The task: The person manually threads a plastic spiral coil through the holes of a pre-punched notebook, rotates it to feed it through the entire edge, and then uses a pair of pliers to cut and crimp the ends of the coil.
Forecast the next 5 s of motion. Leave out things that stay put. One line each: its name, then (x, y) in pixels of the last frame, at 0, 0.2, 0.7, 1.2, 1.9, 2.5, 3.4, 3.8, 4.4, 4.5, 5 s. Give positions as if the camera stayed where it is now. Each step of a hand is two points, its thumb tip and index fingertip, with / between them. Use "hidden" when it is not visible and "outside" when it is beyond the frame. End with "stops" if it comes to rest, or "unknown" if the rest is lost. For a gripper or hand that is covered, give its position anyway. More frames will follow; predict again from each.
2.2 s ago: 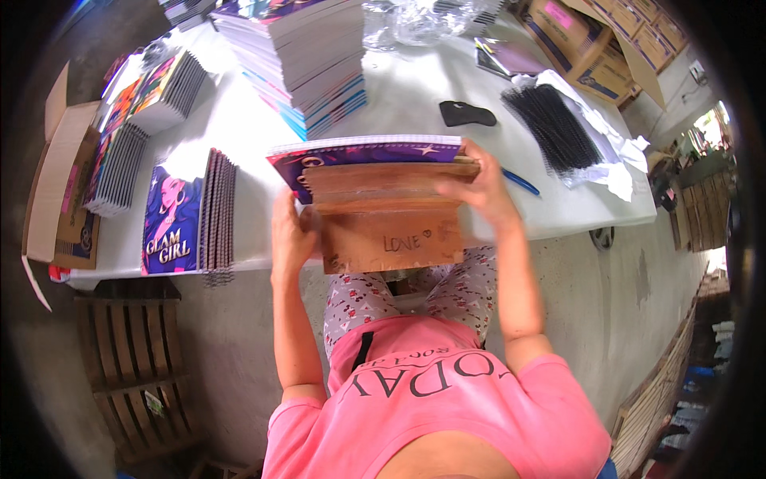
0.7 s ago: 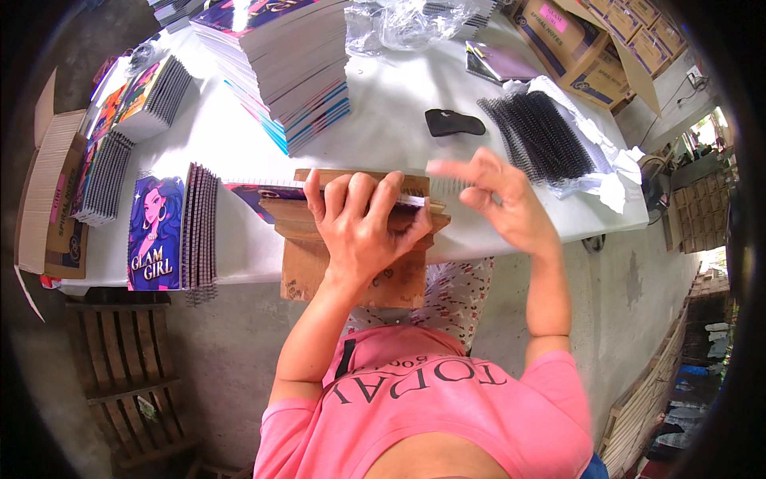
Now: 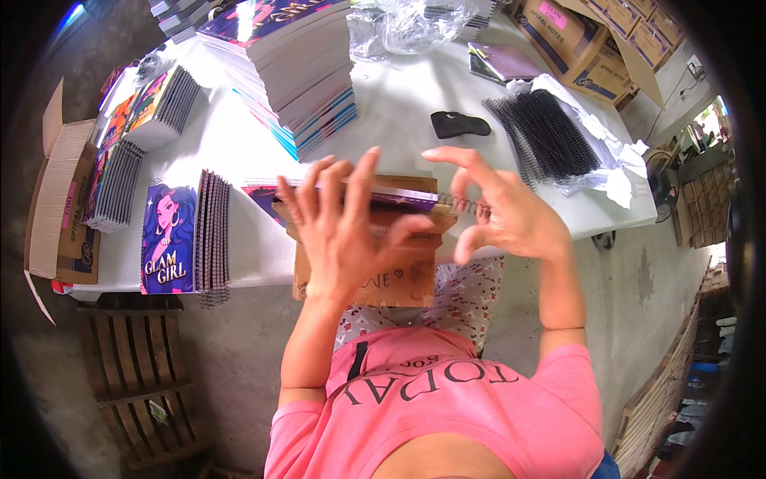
purple Glam Girl notebook: (347, 195) (356, 196) (357, 200) (355, 213) (362, 216) (353, 202) (354, 196) (358, 196) (351, 199) (317, 187) (316, 203)
wooden stand marked LOVE: (369, 249) (369, 249) (372, 246) (373, 257) (345, 268) (341, 282) (335, 277) (337, 269) (366, 275) stops
flat black rubber pad: (460, 125) (460, 125) (460, 125) (455, 124) (455, 208) (416, 167) (368, 172) (358, 168) (432, 124) stops
black spiral coil: (467, 206) (466, 198) (467, 206) (470, 246) (476, 247) (441, 221) (389, 197) (381, 191) (367, 188) (328, 165) (383, 208)
left hand: (417, 210)/(375, 169) (400, 205)/(359, 184) (407, 204)/(352, 187) (398, 229)/(350, 199) (421, 226)/(364, 176) (401, 214)/(333, 169) (350, 192)/(274, 155) (345, 192)/(273, 163) (271, 159)/(276, 169) (217, 157)/(226, 160) (375, 252)/(369, 232)
right hand: (452, 207)/(437, 184) (461, 210)/(448, 188) (449, 214)/(430, 198) (477, 134)/(460, 116) (458, 211)/(442, 208) (436, 171)/(417, 161) (376, 163)/(348, 155) (345, 163)/(301, 154) (466, 147)/(462, 117) (492, 178)/(501, 147) (496, 206)/(499, 183)

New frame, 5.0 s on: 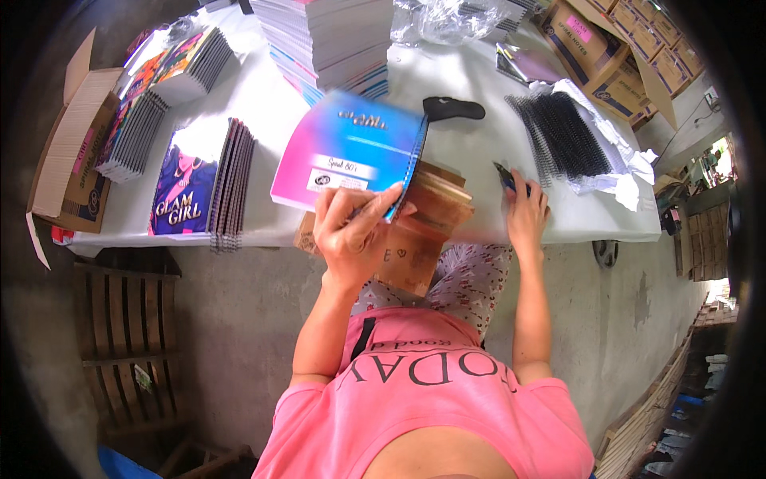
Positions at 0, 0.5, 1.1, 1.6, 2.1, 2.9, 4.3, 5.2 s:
purple Glam Girl notebook: (349, 153) (356, 148) (366, 144) (306, 109) (167, 140) (139, 206) (189, 183) (189, 183)
purple Glam Girl notebook: outside outside outside outside outside outside outside (371, 59)
wooden stand marked LOVE: (401, 228) (401, 228) (401, 228) (401, 228) (367, 211) (408, 177) stops
blue-handled pliers: (511, 183) (448, 245) (418, 263) (525, 187) (512, 184) stops
black spiral coil: (412, 165) (415, 154) (420, 152) (292, 96) (96, 162) (163, 98) (220, 185) (220, 185)
left hand: (398, 210)/(399, 183) (388, 213)/(401, 184) (380, 229)/(396, 189) (232, 171)/(224, 157) (109, 251)/(93, 248) (75, 242)/(63, 236) (134, 264)/(129, 261) (358, 182)/(329, 150)
right hand: (509, 193)/(514, 171) (427, 265)/(430, 228) (426, 272)/(406, 243) (515, 197)/(523, 175) (433, 198)/(435, 159) (115, 222)/(74, 189) (254, 37)/(264, 13) (415, 139)/(440, 121)

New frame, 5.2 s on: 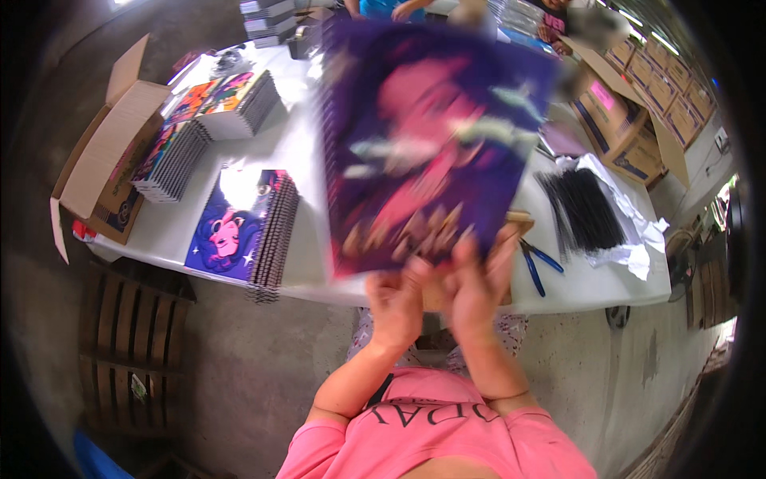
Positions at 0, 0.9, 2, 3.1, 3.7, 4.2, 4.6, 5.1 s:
purple Glam Girl notebook: (431, 144) (450, 182) (442, 213) (427, 215) (427, 220) (426, 217) (429, 237) (428, 238)
wooden stand marked LOVE: (503, 245) (503, 245) (503, 245) (503, 245) (503, 245) (503, 245) (447, 273) (452, 272)
flat black rubber pad: (485, 187) (485, 187) (485, 187) (485, 187) (485, 187) (485, 187) (485, 187) (529, 205)
black spiral coil: hidden hidden (558, 207) (524, 219) (519, 238) (523, 233) (528, 265) (528, 275)
left hand: (410, 262)/(386, 228) (387, 227)/(370, 223) (392, 216)/(371, 180) (502, 238)/(471, 225) (500, 244)/(471, 226) (489, 240)/(469, 222) (486, 266)/(470, 240) (486, 267)/(461, 247)
right hand: (465, 230)/(486, 211) (508, 212)/(522, 193) (555, 210)/(562, 194) (528, 222)/(521, 212) (530, 243)/(503, 226) (526, 234)/(518, 207) (527, 210)/(511, 185) (522, 215)/(518, 200)

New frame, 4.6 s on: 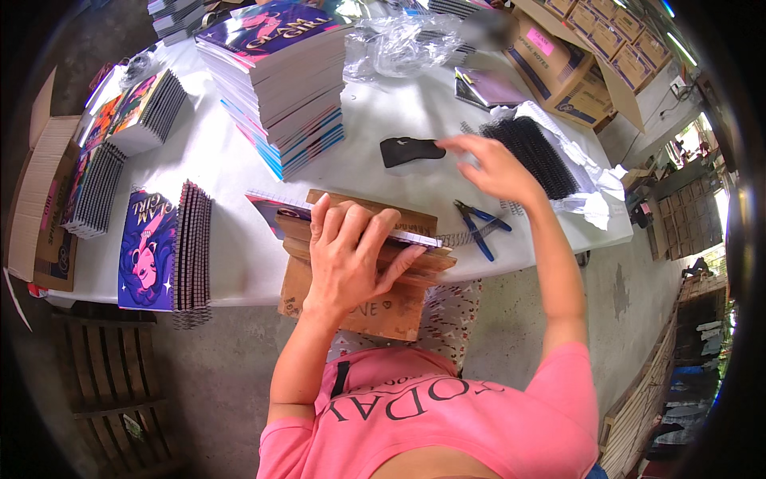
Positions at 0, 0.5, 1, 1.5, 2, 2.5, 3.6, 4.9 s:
purple Glam Girl notebook: (341, 224) (340, 226) (349, 224) (337, 218) (348, 217) (355, 207) (352, 208) (325, 209)
wooden stand marked LOVE: (359, 269) (362, 268) (360, 276) (354, 280) (360, 285) (360, 279) (363, 269) (363, 269)
flat black rubber pad: (412, 151) (460, 164) (480, 218) (466, 256) (389, 219) (337, 186) (422, 137) (423, 172)
blue-handled pliers: (479, 225) (479, 225) (479, 225) (479, 225) (479, 225) (479, 225) (479, 225) (417, 302)
black spiral coil: (461, 238) (463, 250) (474, 262) (502, 267) (457, 246) (393, 217) (349, 199) (392, 215)
left hand: (411, 245)/(387, 221) (411, 247)/(377, 231) (420, 247)/(381, 225) (417, 250)/(365, 187) (372, 231)/(314, 203) (352, 222)/(294, 191) (292, 176)/(282, 184) (357, 281)/(375, 249)
right hand: (455, 171)/(432, 146) (447, 180)/(440, 164) (449, 227)/(443, 220) (431, 212)/(410, 201) (400, 199)/(372, 182) (377, 191)/(344, 177) (443, 151)/(428, 126) (404, 326)/(397, 297)

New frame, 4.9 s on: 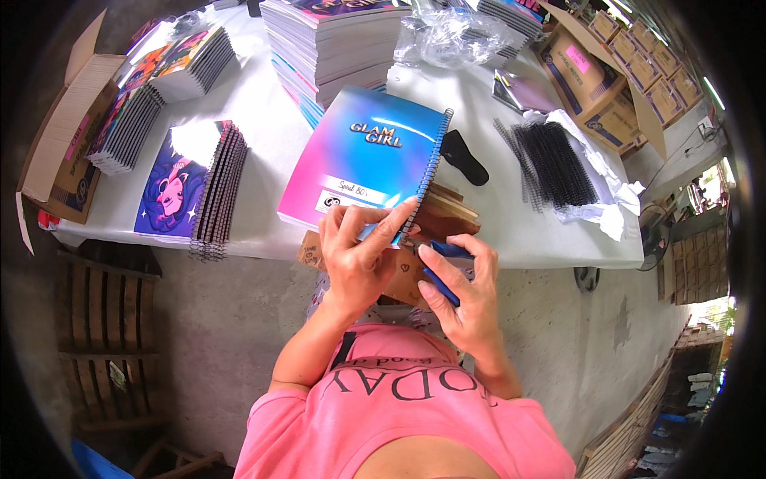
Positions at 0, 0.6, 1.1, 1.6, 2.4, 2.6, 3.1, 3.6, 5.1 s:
purple Glam Girl notebook: (365, 162) (354, 142) (243, 158) (174, 177) stops
purple Glam Girl notebook: (335, 5) (335, 5) (335, 5) (335, 5) (335, 5) (335, 5) outside (388, 218) (383, 153)
wooden stand marked LOVE: (407, 245) (407, 245) (407, 245) (407, 245) (407, 245) (395, 217) (396, 202) stops
blue-handled pliers: (439, 263) (522, 240) (514, 231) (506, 221) stops
black spiral coil: (429, 174) (379, 154) (207, 137) (134, 175) (148, 176) stops
left hand: (384, 234)/(409, 201) (345, 203)/(326, 180) (175, 218)/(175, 198) (134, 212)/(124, 201) (320, 296)/(298, 264) (388, 288)/(395, 262) (371, 220)/(350, 169) (323, 215)/(324, 207) (314, 190)/(310, 161)
right hand: (423, 285)/(423, 251) (501, 254)/(513, 222) (457, 148)/(487, 98) (201, 123)/(207, 102) outside outside (427, 37)/(457, 47) (427, 238)/(439, 212) (518, 143)/(524, 126)

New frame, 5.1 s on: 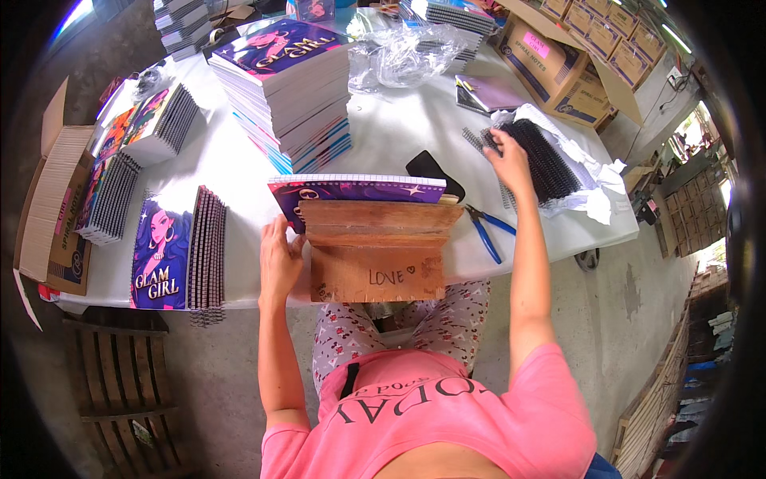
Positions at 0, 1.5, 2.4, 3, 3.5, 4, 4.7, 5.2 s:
purple Glam Girl notebook: (357, 190) (338, 204) (342, 207) (348, 223) (345, 225) (352, 228) (355, 222) (360, 214)
wooden stand marked LOVE: (378, 249) (370, 265) (376, 260) (372, 283) (364, 286) (366, 285) (372, 289) (369, 280)
flat black rubber pad: (431, 171) (431, 171) (431, 171) (435, 166) (503, 235) (480, 229) (424, 221) (345, 179)
black spiral coil: (485, 150) (451, 199) (444, 218) (469, 251) (460, 249) (462, 242) (456, 242) (414, 216)
left hand: (297, 238)/(287, 212) (425, 214)/(406, 173) (410, 221)/(377, 205) (418, 240)/(385, 210) (425, 244)/(376, 228) (417, 245)/(380, 191) (375, 233)/(322, 207) (361, 224)/(302, 198)
right hand: (489, 150)/(493, 131) (442, 206)/(436, 194) (450, 219)/(435, 205) (441, 185)/(443, 149) (472, 212)/(455, 223) (445, 225)/(428, 214) (417, 204)/(402, 198) (376, 194)/(348, 180)

